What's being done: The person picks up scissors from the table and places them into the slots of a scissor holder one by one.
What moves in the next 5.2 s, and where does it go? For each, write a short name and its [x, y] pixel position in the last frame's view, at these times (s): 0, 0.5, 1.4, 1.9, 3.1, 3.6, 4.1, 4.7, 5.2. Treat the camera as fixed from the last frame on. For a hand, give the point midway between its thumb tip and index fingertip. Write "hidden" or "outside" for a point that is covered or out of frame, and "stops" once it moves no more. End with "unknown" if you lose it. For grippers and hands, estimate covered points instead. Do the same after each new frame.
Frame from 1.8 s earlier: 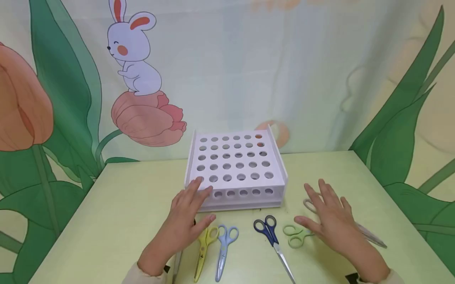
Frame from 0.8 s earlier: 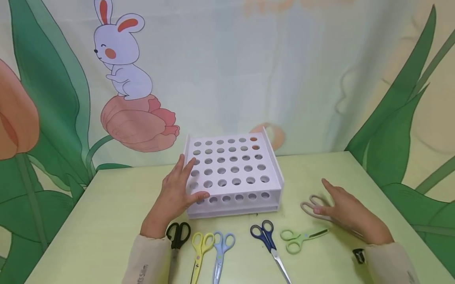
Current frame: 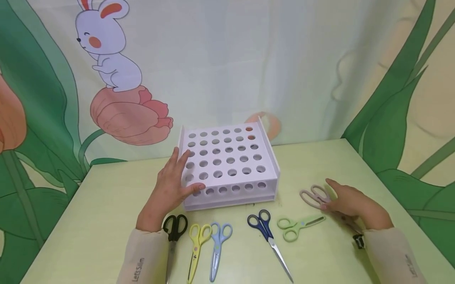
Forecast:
large dusty-pink scissors: [332, 211] [327, 220] [328, 222] [326, 221] [321, 202] [318, 200] [319, 197] [326, 185] [322, 190]
right hand: [316, 189] [313, 191] [323, 195] [324, 197] [336, 181] [334, 175] [334, 173] [340, 156] [335, 159]

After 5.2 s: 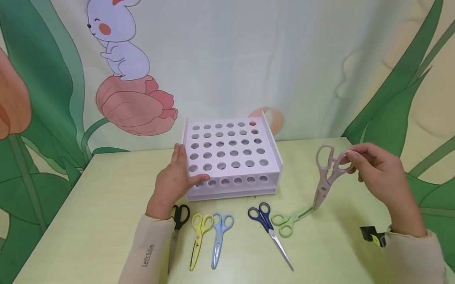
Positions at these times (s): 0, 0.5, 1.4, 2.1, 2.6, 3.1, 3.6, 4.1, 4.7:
large dusty-pink scissors: [325, 182] [317, 167] [282, 142] [273, 145] [268, 151] [265, 155] stops
right hand: [337, 154] [332, 142] [304, 123] [291, 127] [282, 129] [275, 133] stops

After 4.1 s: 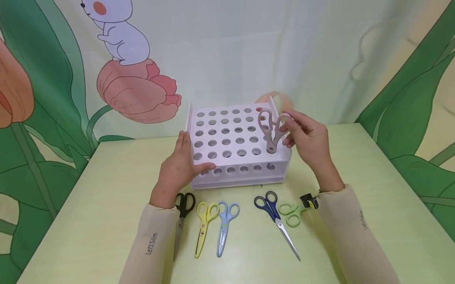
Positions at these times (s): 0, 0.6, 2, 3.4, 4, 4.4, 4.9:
small light green scissors: [298, 211] [298, 211] [298, 211] [303, 203] [302, 204] [307, 195] [310, 183]
right hand: [280, 118] [283, 118] [307, 171] [300, 189] [301, 190] [305, 177] [306, 163]

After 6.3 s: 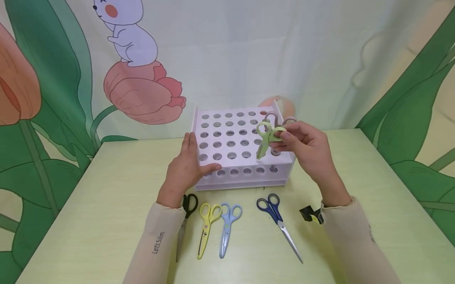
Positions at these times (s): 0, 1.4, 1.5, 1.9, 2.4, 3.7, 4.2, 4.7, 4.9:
small light green scissors: [267, 140] [247, 151] [247, 151] [246, 153] stops
right hand: [276, 135] [254, 145] [253, 145] [251, 147] [250, 148] [275, 185] [271, 195] [271, 198] [272, 199]

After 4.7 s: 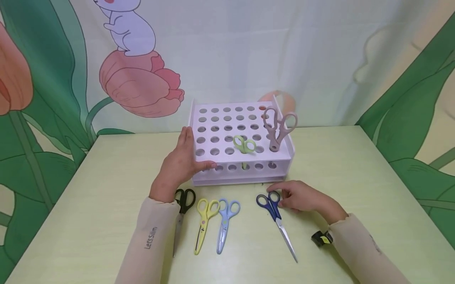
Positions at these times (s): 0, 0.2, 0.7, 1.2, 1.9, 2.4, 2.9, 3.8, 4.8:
navy-handled scissors: [277, 220] [276, 222] [276, 223] [279, 217] [281, 204] [276, 192] [257, 156] [227, 130] [216, 151]
right hand: [270, 194] [271, 196] [276, 195] [277, 184] [282, 171] [279, 157] [272, 129] [242, 115] [220, 135]

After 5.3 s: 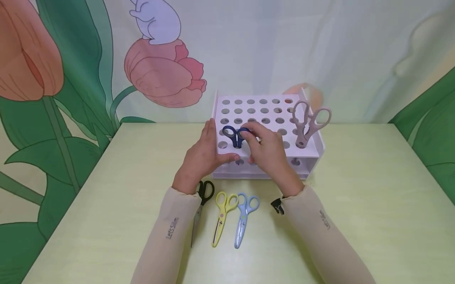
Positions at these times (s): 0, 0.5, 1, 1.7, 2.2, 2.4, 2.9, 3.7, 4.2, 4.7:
small light blue scissors: [243, 216] [243, 216] [243, 216] [244, 218] [264, 207] [273, 196] [277, 184] [347, 142] [338, 109] [306, 123]
right hand: [239, 132] [243, 133] [252, 184] [251, 202] [269, 191] [273, 181] [276, 166] [357, 124] [355, 100] [312, 112]

